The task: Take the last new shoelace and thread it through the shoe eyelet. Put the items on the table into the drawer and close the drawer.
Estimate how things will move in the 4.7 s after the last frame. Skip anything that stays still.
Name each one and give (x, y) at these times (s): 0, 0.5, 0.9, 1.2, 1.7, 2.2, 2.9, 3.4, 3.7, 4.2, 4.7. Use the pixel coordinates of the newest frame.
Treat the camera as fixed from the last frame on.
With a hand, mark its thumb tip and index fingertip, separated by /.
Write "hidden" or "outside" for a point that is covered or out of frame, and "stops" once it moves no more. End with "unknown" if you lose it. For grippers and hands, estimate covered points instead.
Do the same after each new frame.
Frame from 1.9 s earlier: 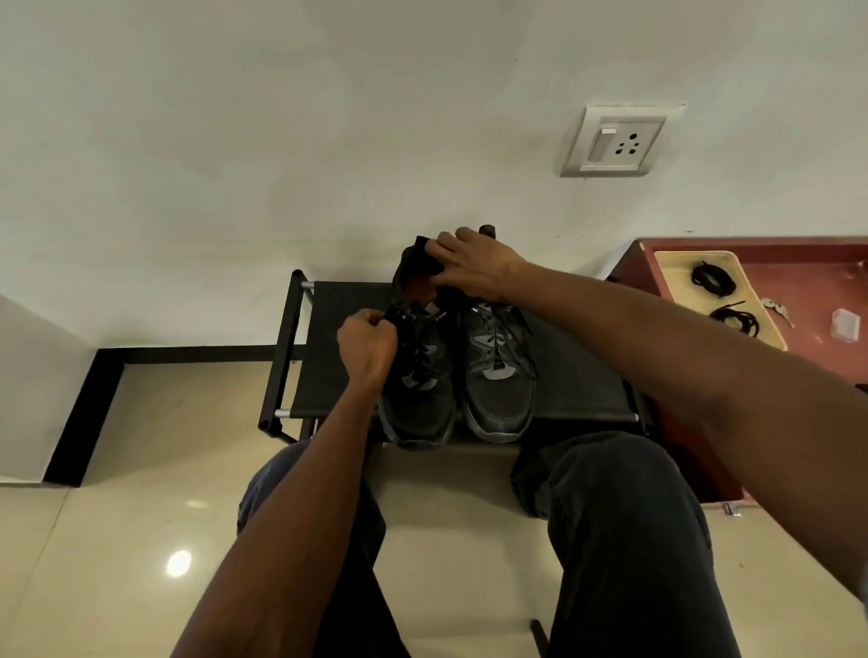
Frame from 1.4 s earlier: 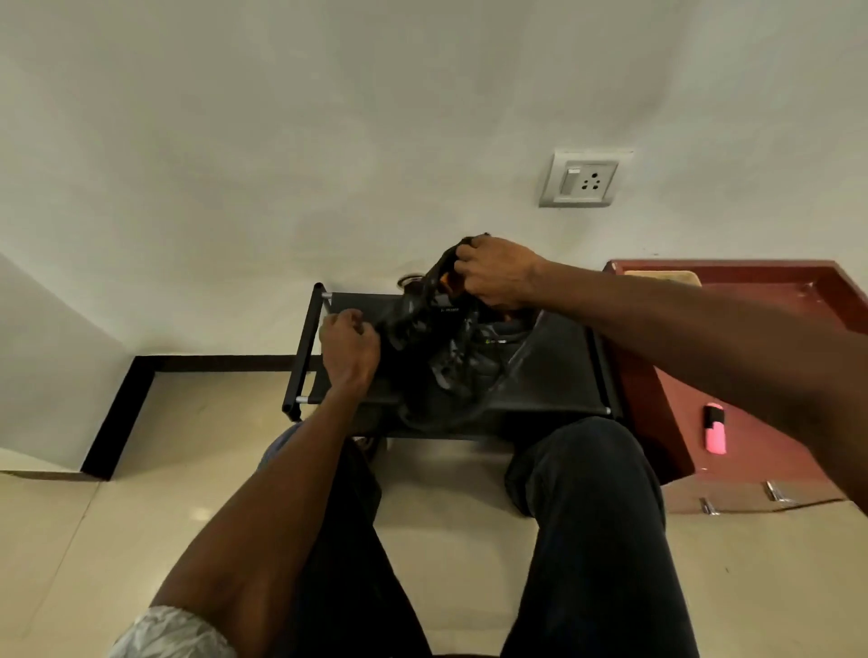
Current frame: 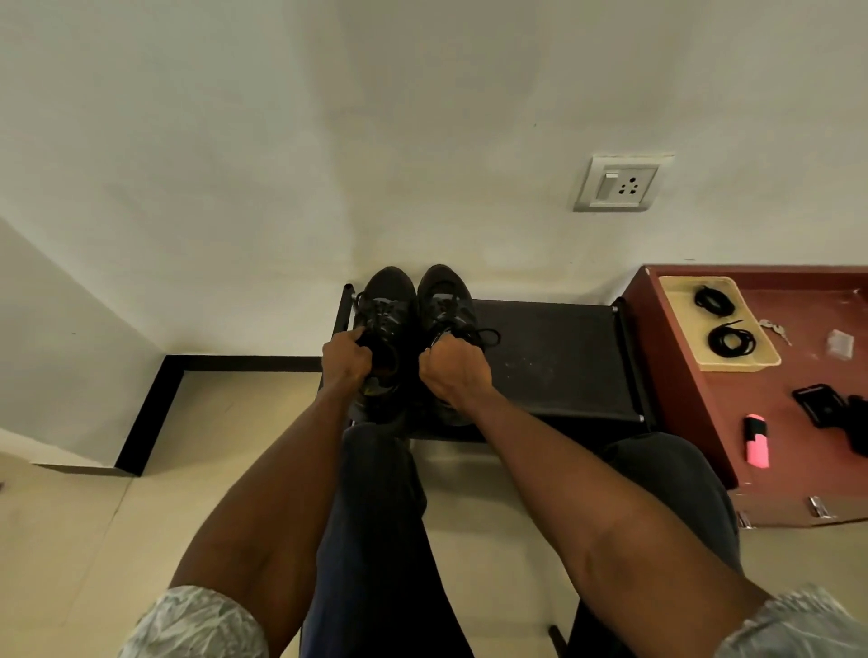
red-brown drawer: (807, 510) (807, 510) (807, 510) (807, 510) (861, 519) (866, 517) (859, 599) outside stops
pink highlighter: (755, 441) (755, 441) (755, 441) (755, 441) (755, 441) (755, 441) (755, 441) (759, 441) (762, 441) outside (822, 567)
black phone mount: (835, 414) (835, 414) (835, 414) (835, 414) (835, 414) (835, 414) (835, 414) (844, 412) (823, 408) outside (817, 610)
left hand: (357, 352)/(365, 332) (417, 325)/(414, 307) (641, 357)/(637, 349) (829, 462)/(826, 438) (841, 506)/(842, 483) (844, 517)/(847, 489) outside/(864, 643) (790, 436)/(765, 410) (771, 449)/(753, 440) outside/(867, 489) (828, 603)/(810, 586)
right hand: (435, 352)/(439, 368) (463, 348)/(461, 334) (675, 358)/(673, 354) outside (829, 514)/(824, 508) (841, 524)/(837, 527) outside outside (856, 427)/(849, 403) outside (823, 602)/(820, 600)

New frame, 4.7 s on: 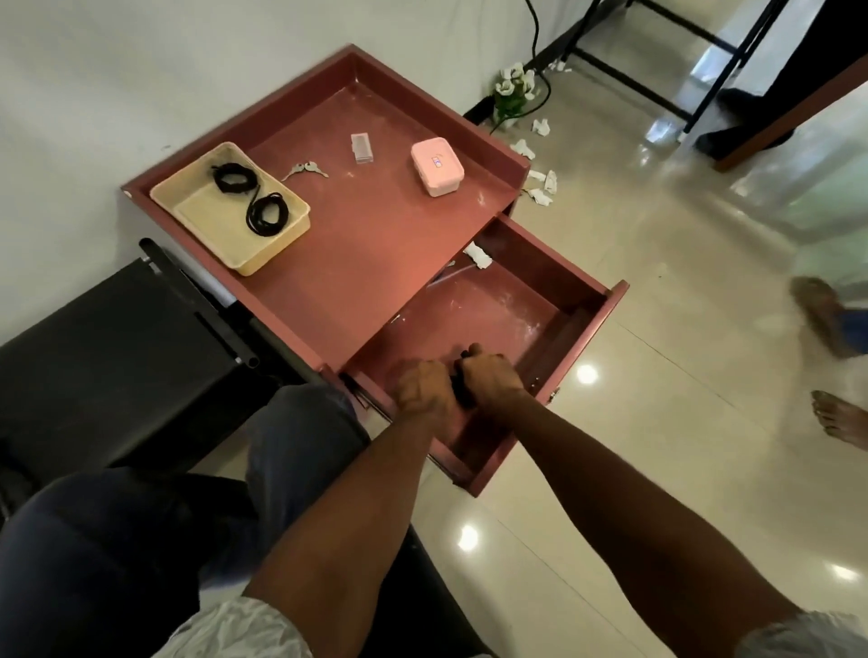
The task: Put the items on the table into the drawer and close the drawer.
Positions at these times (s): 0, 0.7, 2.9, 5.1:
pink highlighter: (425, 365) (435, 426) stops
pink square case: (437, 165) (437, 165) (515, 302) (512, 319)
silver keys: (305, 170) (305, 170) (305, 170) (392, 371)
left hand: (449, 383)/(440, 376) (451, 352)/(438, 346) (476, 299)/(466, 313) (360, 296)/(362, 284)
right hand: (458, 376)/(463, 370) (487, 336)/(480, 332) (519, 313)/(532, 298) (397, 356)/(395, 359)

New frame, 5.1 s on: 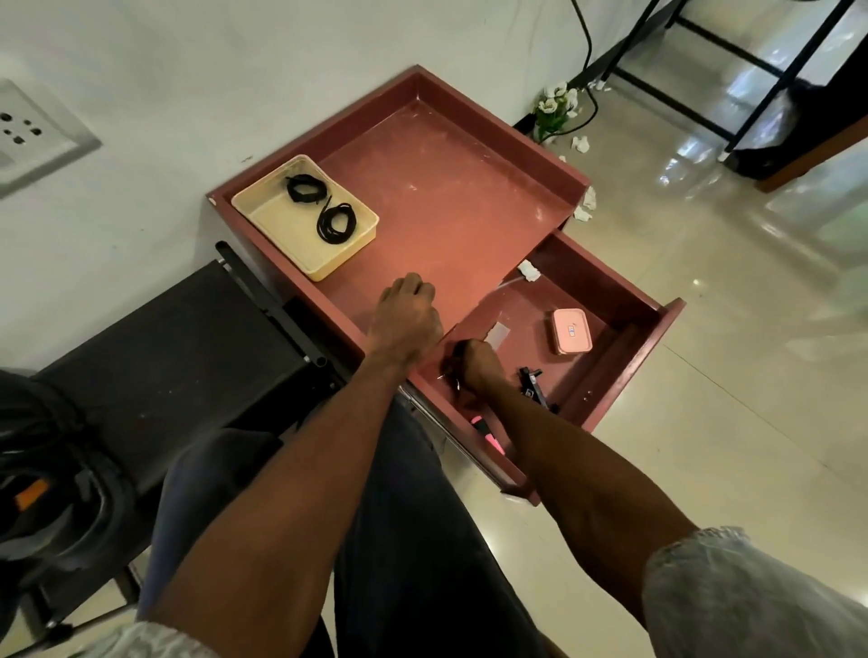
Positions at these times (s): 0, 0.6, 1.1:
red-brown drawer: (542, 360) (528, 361) (497, 314)
right hand: (451, 363)/(449, 366) (597, 334)/(628, 370) (491, 258)/(516, 294)

